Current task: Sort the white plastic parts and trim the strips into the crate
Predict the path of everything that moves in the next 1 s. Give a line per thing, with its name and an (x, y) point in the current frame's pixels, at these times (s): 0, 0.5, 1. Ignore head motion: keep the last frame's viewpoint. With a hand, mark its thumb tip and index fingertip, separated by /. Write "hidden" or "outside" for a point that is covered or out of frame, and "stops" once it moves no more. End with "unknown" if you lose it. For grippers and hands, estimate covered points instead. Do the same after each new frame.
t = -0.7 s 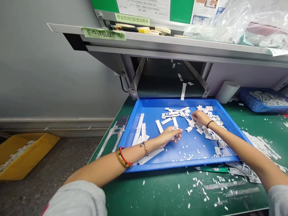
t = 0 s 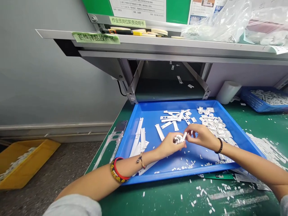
bunch of small white plastic parts: (178, 139) (180, 146) (179, 139)
short white plastic strip: (184, 136) (188, 145) (185, 138)
left hand: (186, 144)/(186, 145) (189, 155)/(190, 152) (190, 146)/(187, 146)
right hand: (187, 134)/(186, 136) (193, 137)/(190, 142) (188, 147)/(187, 146)

